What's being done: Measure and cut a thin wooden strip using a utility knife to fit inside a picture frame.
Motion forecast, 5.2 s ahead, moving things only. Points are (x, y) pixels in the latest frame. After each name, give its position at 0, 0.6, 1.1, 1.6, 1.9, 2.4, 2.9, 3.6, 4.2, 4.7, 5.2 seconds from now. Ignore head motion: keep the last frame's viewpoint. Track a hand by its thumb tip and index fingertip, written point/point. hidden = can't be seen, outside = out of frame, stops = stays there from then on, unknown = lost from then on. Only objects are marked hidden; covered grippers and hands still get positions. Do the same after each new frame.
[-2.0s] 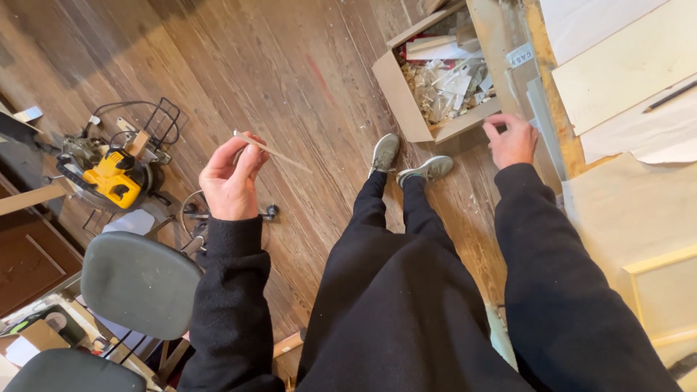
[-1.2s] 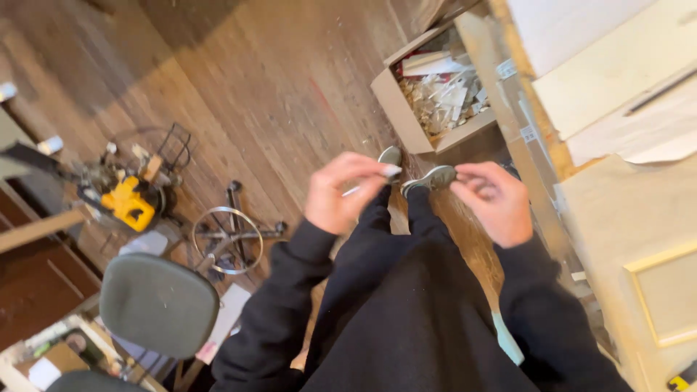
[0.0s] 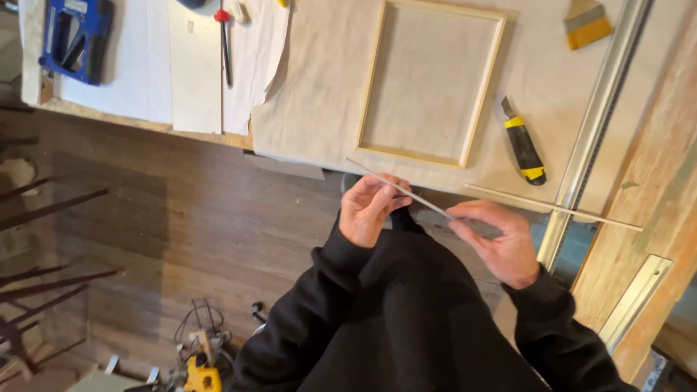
thin wooden strip: (401, 189) (424, 172) (435, 167) (408, 156) (406, 155) (404, 152) (402, 152) (402, 153) stops
left hand: (389, 187)/(393, 180) (384, 168)/(390, 163) (397, 174)/(403, 166) (403, 177)/(411, 156) (408, 168)/(420, 150) (418, 152)/(420, 158) (418, 150)/(421, 158) (419, 149)/(422, 156) (414, 149)/(413, 158) (373, 142)/(376, 141) (385, 153)/(385, 160)
right hand: (451, 224)/(449, 212) (471, 192)/(474, 184) (462, 175)/(465, 168) (457, 167)/(456, 158) (452, 165)/(452, 157) (448, 161)/(448, 155) (445, 167)/(448, 158) (444, 167)/(448, 162) (444, 169)/(444, 164) (447, 169)/(446, 160) (431, 173)/(432, 164)

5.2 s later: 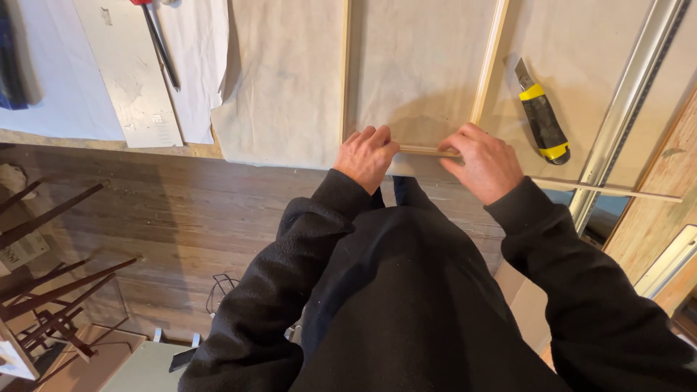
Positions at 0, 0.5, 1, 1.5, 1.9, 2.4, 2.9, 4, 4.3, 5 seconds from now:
thin wooden strip: (405, 148) (409, 149) (409, 152) (411, 151) (420, 149) (414, 148) (413, 149) (433, 293) (426, 315) (422, 351)
yellow and black utility knife: (541, 117) (541, 117) (541, 117) (541, 117) (541, 117) (541, 117) (541, 117) (552, 256) (561, 276) (597, 330)
left hand: (387, 145)/(389, 154) (386, 148)/(393, 155) (387, 149)/(394, 157) (401, 143)/(397, 152) (407, 137)/(405, 145) (405, 139)/(408, 144) (408, 143)/(412, 145) (407, 257)/(409, 262) (406, 278)/(413, 277) (430, 301)/(439, 298)
right hand: (444, 163)/(445, 151) (441, 159)/(442, 150) (447, 152)/(446, 145) (444, 152)/(446, 146) (437, 148)/(443, 144) (439, 150)/(439, 145) (492, 129)/(489, 118) (498, 248)/(533, 224) (505, 255)/(548, 241) (527, 290)/(593, 287)

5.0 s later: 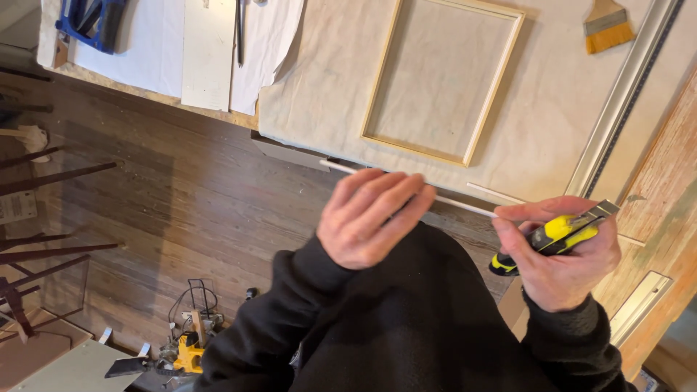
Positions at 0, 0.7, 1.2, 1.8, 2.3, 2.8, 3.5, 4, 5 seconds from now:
thin wooden strip: (414, 191) (377, 213) (374, 217) (409, 210) (361, 174) (376, 158) (365, 155) stops
yellow and black utility knife: (551, 236) (526, 258) (524, 266) (521, 258) (412, 199) (403, 173) (218, 115) (219, 112) (219, 110)
left hand: (421, 199)/(430, 186) (406, 240)/(412, 211) (409, 240)/(414, 222) (438, 241)/(449, 225) (345, 168)/(344, 160) (305, 201)/(310, 186) (218, 119)/(217, 103) (223, 115)/(225, 94) (228, 117)/(227, 95)
right hand: (500, 220)/(551, 205) (472, 247)/(525, 233) (476, 249)/(515, 243) (471, 254)/(518, 229) (389, 188)/(397, 181) (396, 164)/(404, 162) (225, 121)/(223, 94) (225, 115)/(226, 93) (223, 114)/(226, 92)

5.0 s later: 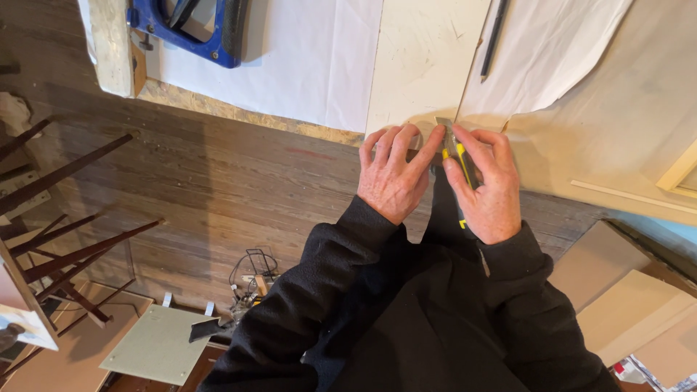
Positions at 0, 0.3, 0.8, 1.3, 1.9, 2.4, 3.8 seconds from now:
yellow and black utility knife: (458, 166) (459, 166) (457, 164) (451, 164) (506, 200) (621, 240) (620, 222)
left hand: (424, 155)/(443, 128) (424, 154)/(441, 127) (424, 152)/(436, 116) (421, 160)/(426, 123) (429, 167)/(438, 153) (564, 215)/(599, 193) (562, 209)/(604, 181)
right hand: (442, 161)/(451, 127) (444, 161)/(450, 128) (442, 160)/(450, 127) (437, 164)/(444, 129) (490, 198)/(507, 164) (604, 225)/(633, 206) (600, 214)/(625, 193)

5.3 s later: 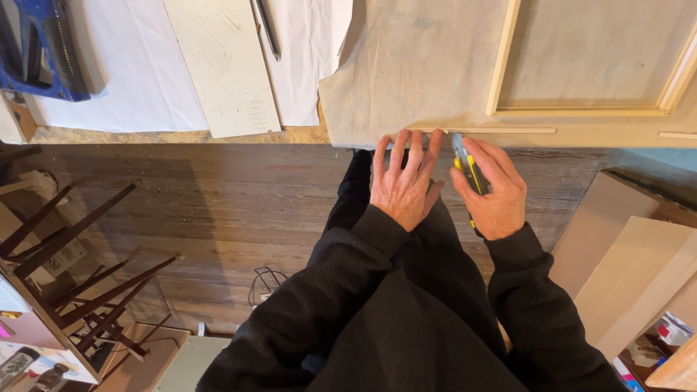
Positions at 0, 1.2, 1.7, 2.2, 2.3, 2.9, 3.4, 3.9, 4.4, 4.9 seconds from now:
yellow and black utility knife: (468, 172) (352, 161) (251, 142) (250, 139) (250, 139) (247, 138) (243, 141) (302, 162) (543, 189) (565, 174)
left hand: (440, 175)/(441, 131) (328, 160)/(312, 125) (281, 154)/(258, 113) (278, 151)/(255, 109) (278, 151)/(255, 109) (275, 149)/(250, 105) (277, 152)/(245, 108) (289, 164)/(261, 119) (473, 187)/(483, 144) (482, 176)/(503, 135)
right hand: (450, 167)/(462, 141) (335, 145)/(335, 113) (271, 142)/(265, 109) (269, 143)/(265, 109) (269, 143)/(265, 109) (268, 142)/(263, 110) (265, 145)/(259, 112) (317, 164)/(315, 132) (511, 181)/(525, 152) (532, 169)/(543, 138)

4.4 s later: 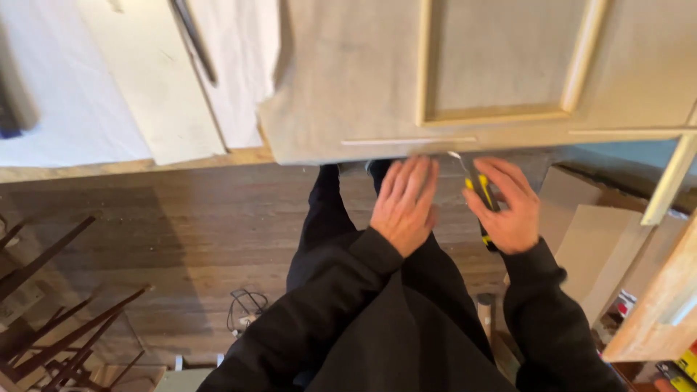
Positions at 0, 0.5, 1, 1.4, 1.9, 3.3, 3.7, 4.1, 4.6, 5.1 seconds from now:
yellow and black utility knife: (480, 194) (489, 178) (490, 175) (488, 176) (487, 175) (588, 161) (680, 15) (677, 48) stops
left hand: (427, 194)/(430, 154) (436, 183)/(447, 145) (441, 185)/(452, 144) (445, 188)/(452, 144) (444, 189)/(452, 143) (442, 192)/(456, 140) (441, 196)/(441, 154) (435, 191)/(439, 156) (421, 185)/(428, 160) (419, 185)/(423, 164)
right hand: (458, 187)/(467, 160) (477, 174)/(482, 146) (475, 173)/(481, 144) (474, 174)/(481, 144) (473, 173)/(478, 144) (580, 141)/(586, 124) (669, 11)/outside (480, 161)/(477, 158) (459, 145)/(456, 145) (454, 148)/(454, 145)

